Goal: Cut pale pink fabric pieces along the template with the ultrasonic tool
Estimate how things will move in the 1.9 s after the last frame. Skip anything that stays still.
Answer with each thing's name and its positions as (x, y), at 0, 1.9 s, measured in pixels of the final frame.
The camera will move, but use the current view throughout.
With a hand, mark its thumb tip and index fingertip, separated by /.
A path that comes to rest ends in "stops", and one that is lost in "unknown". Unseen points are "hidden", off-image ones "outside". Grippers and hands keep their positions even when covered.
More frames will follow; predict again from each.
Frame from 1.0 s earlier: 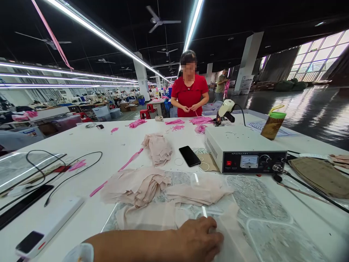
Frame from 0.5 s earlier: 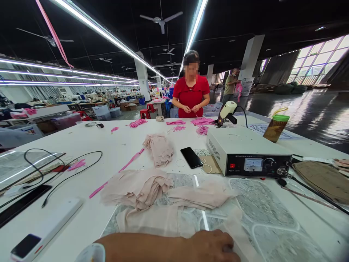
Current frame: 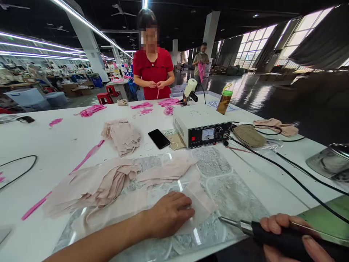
black handheld ultrasonic cutter: (286, 241) (275, 226)
sheer pale pink fabric piece: (195, 209) (186, 220)
left hand: (188, 215)/(192, 213) (205, 200)/(211, 201)
right hand: (304, 238)/(296, 228) (286, 219)/(282, 214)

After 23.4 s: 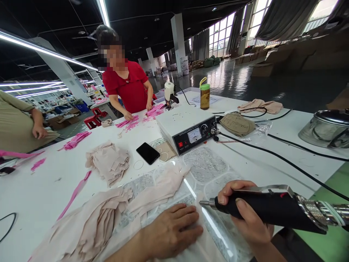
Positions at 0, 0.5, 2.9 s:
sheer pale pink fabric piece: (196, 244) (199, 242) (194, 251)

